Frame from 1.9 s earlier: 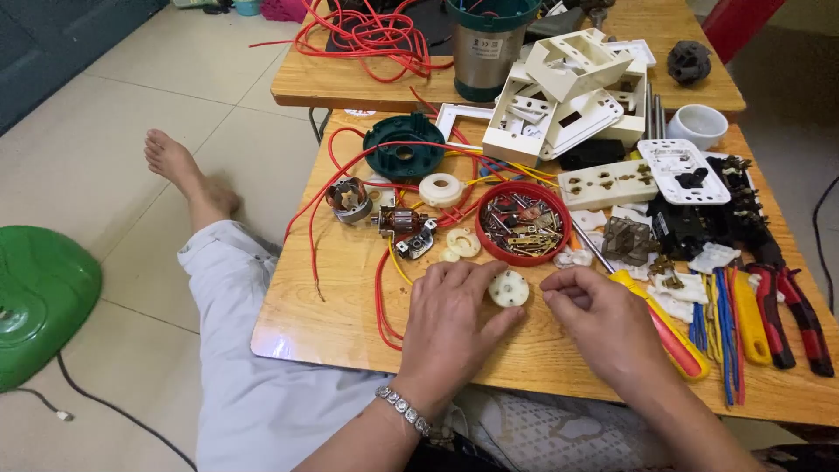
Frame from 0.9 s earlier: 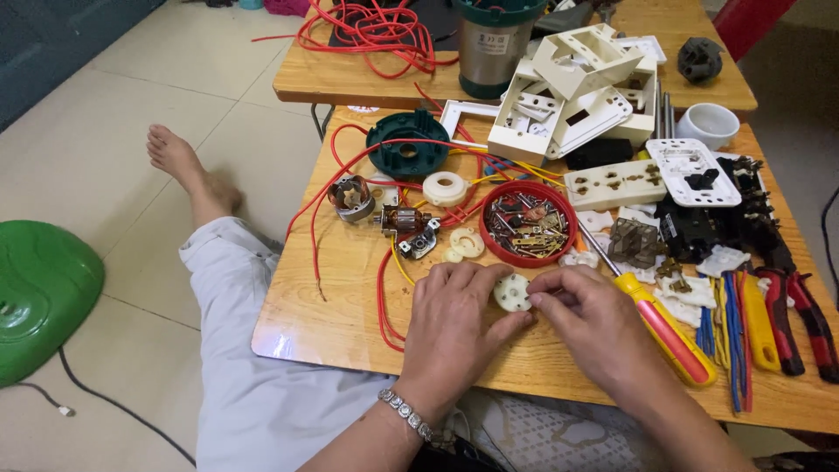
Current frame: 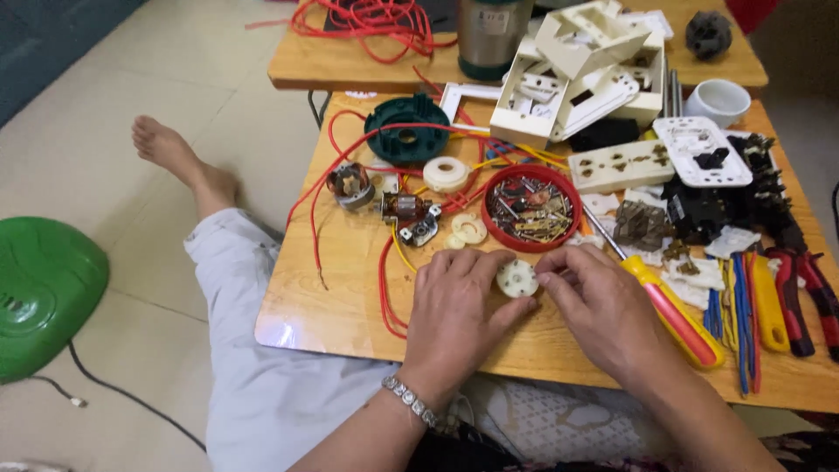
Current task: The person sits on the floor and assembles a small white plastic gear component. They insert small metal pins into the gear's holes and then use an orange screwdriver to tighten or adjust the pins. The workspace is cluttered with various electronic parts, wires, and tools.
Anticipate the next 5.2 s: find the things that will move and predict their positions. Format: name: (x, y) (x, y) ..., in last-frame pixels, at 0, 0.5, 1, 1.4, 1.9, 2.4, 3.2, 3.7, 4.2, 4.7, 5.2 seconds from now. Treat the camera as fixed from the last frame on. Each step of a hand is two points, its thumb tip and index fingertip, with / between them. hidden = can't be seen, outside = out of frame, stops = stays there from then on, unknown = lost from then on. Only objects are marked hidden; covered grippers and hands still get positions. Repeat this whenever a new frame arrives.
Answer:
white round gear carrier with pins: (516, 278) (515, 280) (515, 282) (515, 281) (516, 281) (516, 280) (517, 281) (506, 273) (506, 271) (510, 272) (462, 235)
left hand: (533, 302)/(508, 258) (530, 308)/(510, 260) (528, 307)/(511, 261) (529, 308)/(511, 262) (531, 304)/(506, 261) (531, 303)/(506, 259) (537, 302)/(508, 262) (528, 296)/(490, 260) (525, 293)/(492, 256) (536, 291)/(500, 257) (493, 244)/(452, 223)
right hand: (548, 280)/(545, 277) (547, 289)/(542, 281) (544, 293)/(537, 287) (549, 289)/(538, 285) (547, 285)/(547, 284) (544, 294)/(542, 288) (540, 289)/(533, 273) (546, 283)/(538, 276) (555, 285)/(544, 282) (550, 290)/(542, 281) (473, 309)/(470, 273)

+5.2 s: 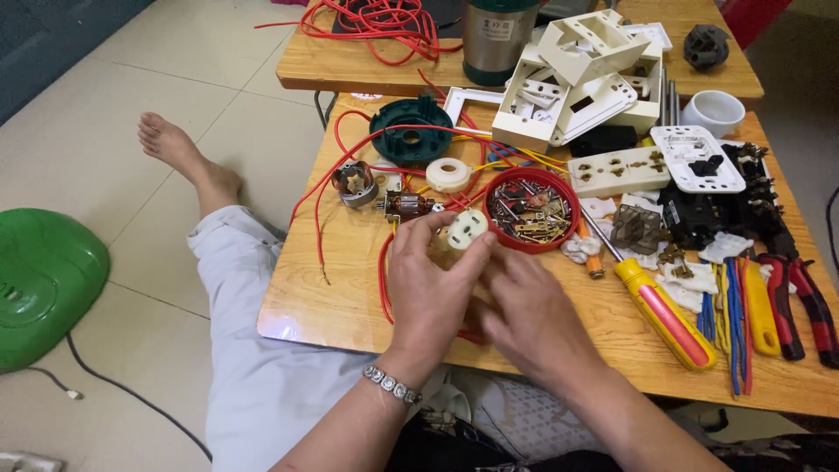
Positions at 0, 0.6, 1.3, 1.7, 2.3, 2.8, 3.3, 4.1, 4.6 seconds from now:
white round gear carrier with pins: (465, 232) (492, 252) (534, 285) stops
small white plastic gear: hidden hidden (565, 285) (564, 280) (574, 277) (541, 268) stops
left hand: (496, 241)/(456, 220) (515, 269)/(484, 234) (549, 308)/(525, 262) (549, 313)/(524, 269) stops
right hand: (475, 306)/(472, 270) (542, 311)/(540, 272) (564, 301)/(565, 278) (578, 284)/(577, 271) (573, 292)/(569, 266) (536, 294)/(543, 265) (543, 294)/(547, 265) (544, 287)/(546, 267) (542, 284)/(549, 260)

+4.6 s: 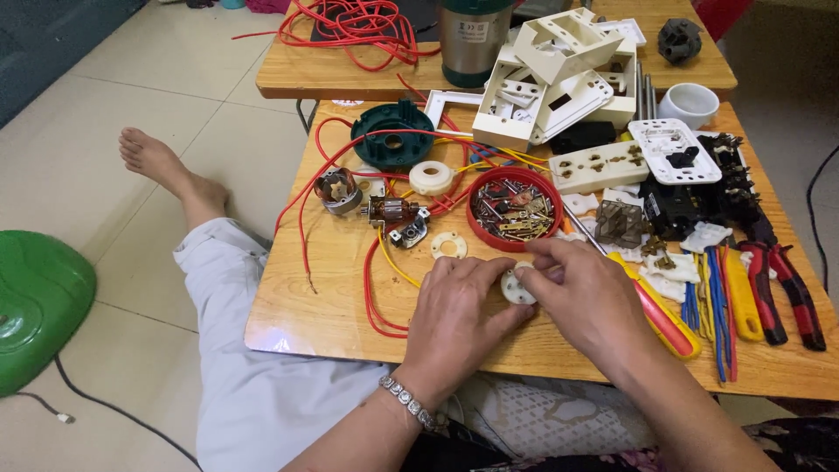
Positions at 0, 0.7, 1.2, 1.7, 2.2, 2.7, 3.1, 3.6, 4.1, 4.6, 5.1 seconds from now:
small white plastic gear: (522, 269) (524, 271) (521, 271) (517, 267) (514, 278) (507, 280) stops
small white plastic gear: hidden hidden hidden hidden hidden (558, 274) (561, 271) (530, 272) stops
left hand: (526, 312)/(511, 266) (527, 311)/(509, 267) (530, 311)/(514, 253) (526, 312)/(509, 245) (529, 313)/(516, 264) (539, 315)/(504, 265) stops
right hand: (524, 281)/(531, 257) (547, 298)/(545, 283) (548, 296)/(543, 279) (549, 281)/(537, 268) (546, 278)/(535, 267) (573, 277)/(564, 264) (559, 282)/(562, 263) (534, 286)/(533, 265) (535, 287)/(535, 263) (534, 290)/(534, 266) (548, 284)/(526, 261)

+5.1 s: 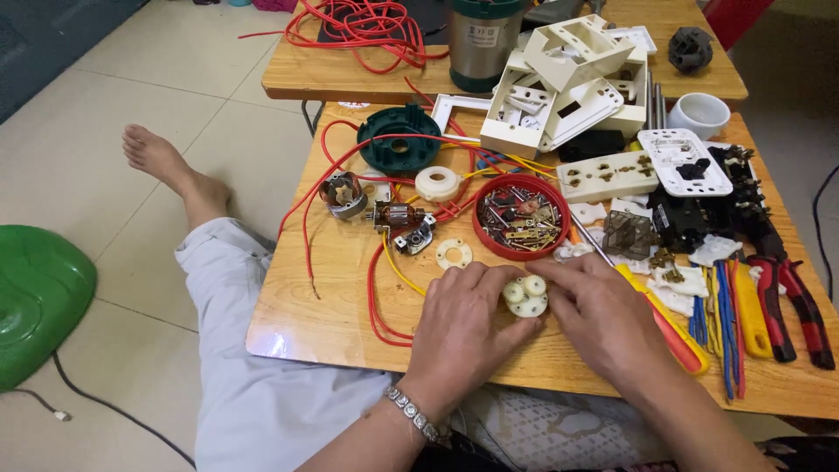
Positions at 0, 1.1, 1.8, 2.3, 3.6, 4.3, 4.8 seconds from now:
small white plastic gear: (534, 285) (527, 280) (513, 285) (510, 279) (512, 278) (512, 278) (517, 271)
left hand: (539, 320)/(515, 278) (537, 324)/(517, 265) (536, 322)/(517, 264) (522, 318)/(512, 264) (526, 316)/(511, 264) (526, 316)/(511, 263) (518, 313)/(511, 253)
right hand: (555, 295)/(532, 270) (557, 292)/(547, 284) (555, 283)/(544, 274) (562, 286)/(556, 271) (539, 300)/(541, 282) (542, 299)/(543, 281) (563, 303)/(550, 294)

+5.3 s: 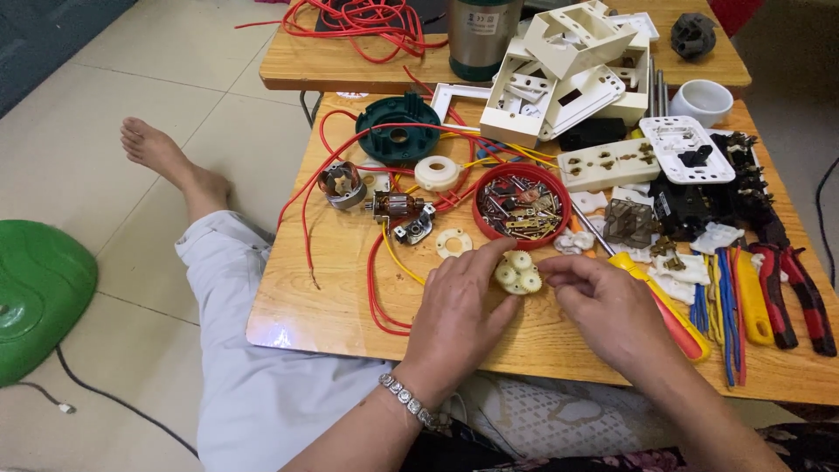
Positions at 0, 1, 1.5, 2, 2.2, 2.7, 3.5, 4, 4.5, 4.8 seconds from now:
flat white ring plate with holes: (454, 244) (460, 257) (462, 263) (442, 253) (494, 257) (547, 269) (527, 271) stops
left hand: (515, 302)/(516, 240) (463, 274)/(468, 245) (482, 281)/(461, 242) (470, 257)/(457, 249) (520, 268)/(513, 255) (570, 310)/(548, 233) (533, 311)/(515, 230) (534, 310)/(517, 233) (536, 318)/(524, 234) (547, 316)/(521, 231)
right hand: (564, 297)/(544, 273) (560, 294)/(545, 268) (561, 291)/(545, 271) (583, 268)/(572, 251) (569, 254)/(541, 264) (576, 272)/(556, 257) (554, 265)/(543, 260) (547, 264)/(538, 262) (566, 261)/(556, 250) (565, 257)/(553, 233)

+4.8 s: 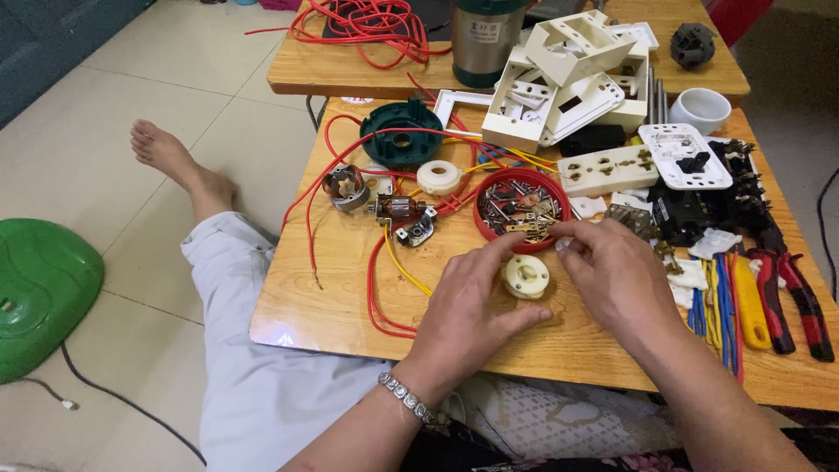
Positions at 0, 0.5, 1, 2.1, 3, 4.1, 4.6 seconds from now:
red round tray of screws: (520, 210) (520, 210) (528, 208) (531, 219) (529, 214) (527, 226) (527, 226)
crumpled white tissue: (569, 244) (569, 244) (569, 244) (580, 254) hidden (594, 204) (594, 204)
left hand: (549, 317)/(523, 232) (497, 224)/(476, 207) (489, 220)/(481, 197) (480, 209)/(488, 186) (478, 206)/(488, 187) (533, 325)/(508, 240) (532, 324)/(519, 238)
right hand: (567, 260)/(555, 236) (587, 253)/(574, 226) (588, 256)/(577, 236) (583, 260)/(586, 257) (611, 197)/(620, 174) (583, 264)/(572, 250) (574, 267)/(560, 246)

